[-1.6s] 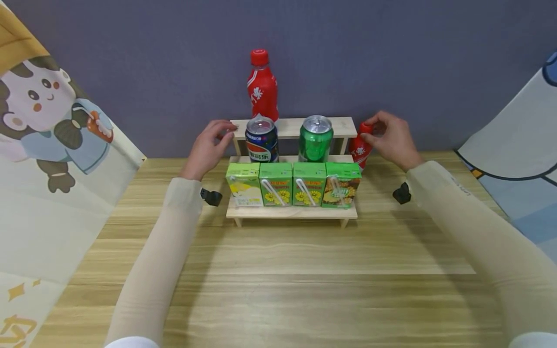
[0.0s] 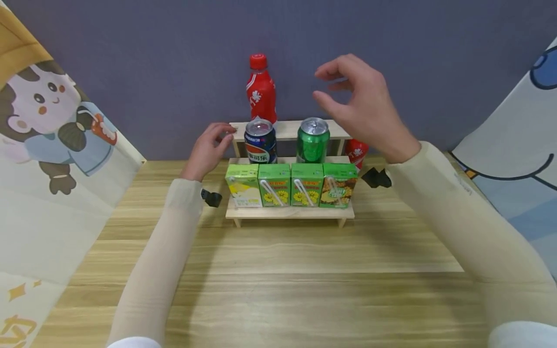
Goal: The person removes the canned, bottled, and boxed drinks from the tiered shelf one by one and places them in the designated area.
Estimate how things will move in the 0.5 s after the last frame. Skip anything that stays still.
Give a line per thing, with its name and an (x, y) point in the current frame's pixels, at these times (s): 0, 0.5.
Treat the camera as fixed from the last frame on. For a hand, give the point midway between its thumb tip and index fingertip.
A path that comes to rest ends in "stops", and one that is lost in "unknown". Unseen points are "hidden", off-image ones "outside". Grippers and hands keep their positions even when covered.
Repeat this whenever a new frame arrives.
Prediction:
right hand: (319, 86) (278, 82)

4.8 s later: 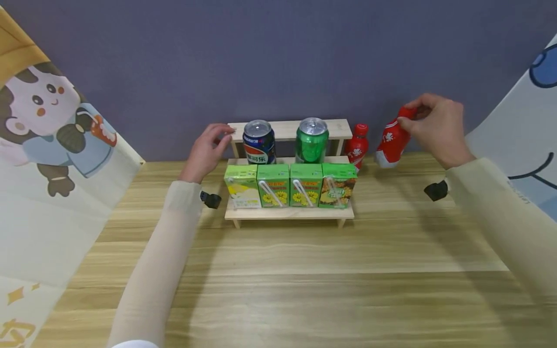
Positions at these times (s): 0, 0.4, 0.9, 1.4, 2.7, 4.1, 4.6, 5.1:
red plastic drink bottle: (394, 139) (382, 150) (377, 152) (377, 152) (383, 145) stops
green soda can: (312, 141) (312, 141) (312, 141) (312, 141) (311, 142) (327, 128) (361, 119) (387, 136)
right hand: (407, 112) (393, 127) (388, 130) (388, 127) (315, 137) (332, 118) (372, 109) (399, 130)

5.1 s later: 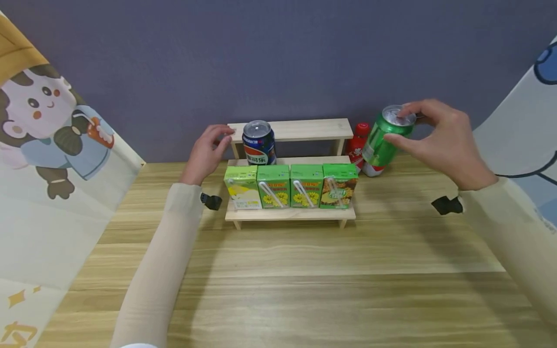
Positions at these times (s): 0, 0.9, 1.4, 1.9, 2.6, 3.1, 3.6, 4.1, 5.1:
green soda can: (386, 136) (369, 175) (367, 173) (365, 172) (363, 182) stops
right hand: (399, 129) (371, 170) (370, 171) (370, 170) (371, 156) (364, 145) (346, 143) (317, 140) (265, 137)

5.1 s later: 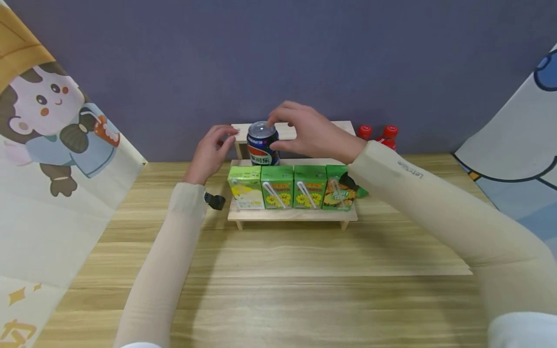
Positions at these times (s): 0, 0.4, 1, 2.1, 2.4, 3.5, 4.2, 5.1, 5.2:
dark blue Pepsi can: (263, 144) (263, 145) (263, 145) (298, 125) (323, 119) (433, 154) (419, 175) (407, 181) (407, 181)
right hand: (271, 138) (265, 141) (263, 142) (305, 118) (332, 111) (445, 147) (425, 168) (410, 174) (409, 174)

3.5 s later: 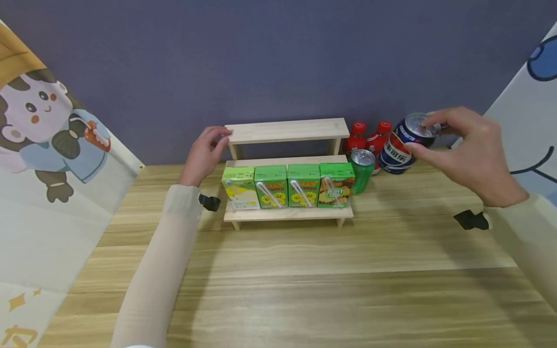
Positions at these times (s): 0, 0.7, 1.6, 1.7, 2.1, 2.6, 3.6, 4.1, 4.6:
dark blue Pepsi can: (406, 143) (397, 164) (386, 170) (386, 170) (386, 171) (387, 162) stops
right hand: (422, 137) (407, 158) (393, 164) (393, 164) (394, 164) (394, 160) (351, 176) (343, 179) (341, 179)

